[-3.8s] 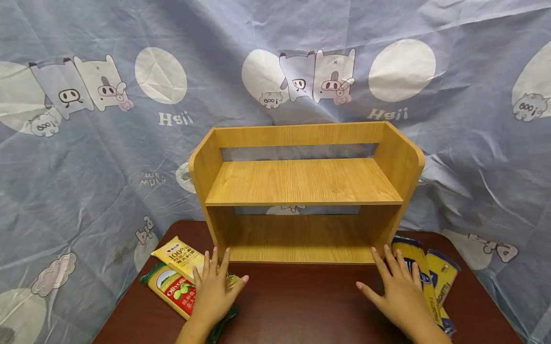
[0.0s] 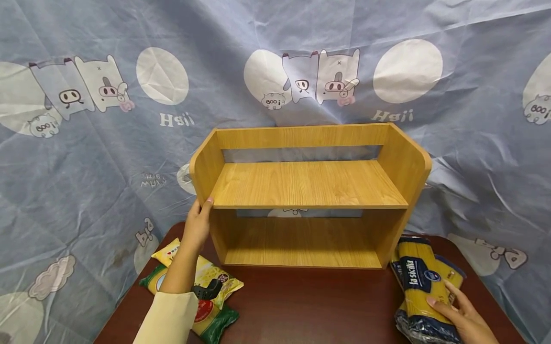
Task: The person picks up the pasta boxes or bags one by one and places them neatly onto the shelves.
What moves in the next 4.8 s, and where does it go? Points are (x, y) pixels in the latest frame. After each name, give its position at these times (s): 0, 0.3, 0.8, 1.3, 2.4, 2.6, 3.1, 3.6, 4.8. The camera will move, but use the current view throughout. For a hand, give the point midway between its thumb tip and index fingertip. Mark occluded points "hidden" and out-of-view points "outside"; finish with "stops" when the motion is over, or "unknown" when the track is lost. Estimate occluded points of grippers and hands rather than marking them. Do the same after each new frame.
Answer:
yellow and navy spaghetti bag with round emblem: (424, 285) (425, 282) (430, 276) (436, 269) (453, 251) (456, 246) (448, 232) (423, 230) (395, 233)
right hand: (444, 289) (445, 283) (442, 284) (450, 281) (465, 267) (467, 263) (463, 250) (440, 248) (420, 244)

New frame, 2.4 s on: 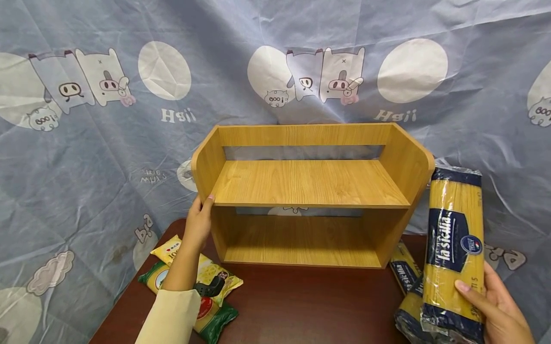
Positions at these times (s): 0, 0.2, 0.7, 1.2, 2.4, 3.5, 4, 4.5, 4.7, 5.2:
yellow and navy spaghetti bag with round emblem: (455, 251) (458, 246) (451, 233) (427, 231) (399, 233) hidden hidden (395, 204) stops
right hand: (466, 267) (469, 263) (465, 251) (442, 248) (423, 244) unknown

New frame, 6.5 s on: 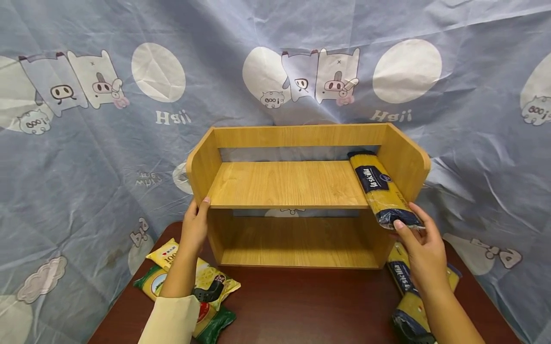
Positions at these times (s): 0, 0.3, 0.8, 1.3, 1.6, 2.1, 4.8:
yellow and blue Spaghetti 5 bag: (418, 303) (418, 303) (418, 303) (418, 303) (425, 296) (425, 295) (422, 281)
right hand: (410, 214) (430, 225) (448, 246) (442, 271) (441, 289) (442, 304) (428, 291)

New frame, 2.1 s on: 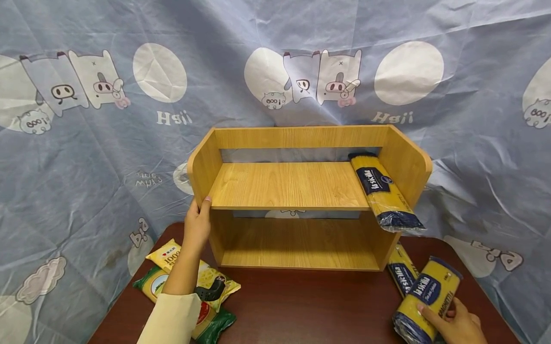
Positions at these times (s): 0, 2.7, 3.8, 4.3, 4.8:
yellow and blue Spaghetti 5 bag: (427, 298) (424, 283) (423, 277) (426, 275) (427, 270)
right hand: (443, 306) (429, 293) (426, 286) (428, 283) (431, 279)

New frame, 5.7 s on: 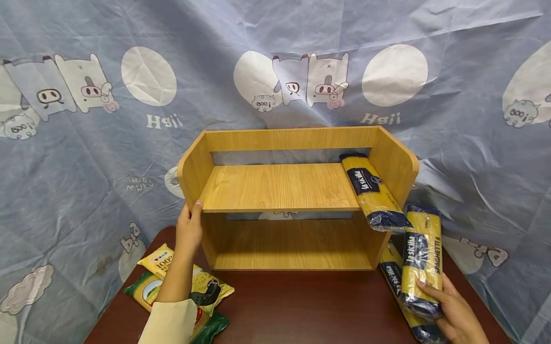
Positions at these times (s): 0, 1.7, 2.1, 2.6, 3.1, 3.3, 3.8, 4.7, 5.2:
yellow and blue Spaghetti 5 bag: hidden (440, 244) (445, 242) (445, 239) (426, 237) (416, 237) (386, 231) (349, 229) (348, 224)

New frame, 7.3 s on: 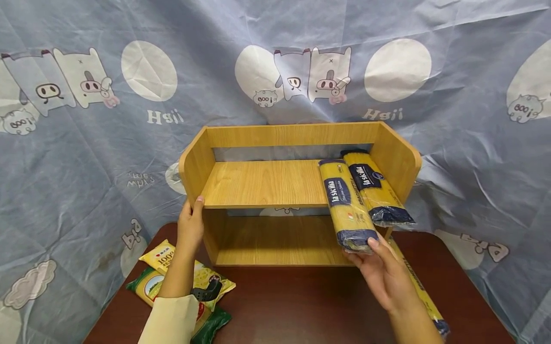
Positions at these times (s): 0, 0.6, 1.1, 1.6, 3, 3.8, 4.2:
yellow and blue Spaghetti 5 bag: (344, 202) (343, 199) (342, 190) (340, 186) stops
right hand: (369, 231) (361, 229) (357, 218) (358, 211) (382, 245) (418, 263) (424, 268)

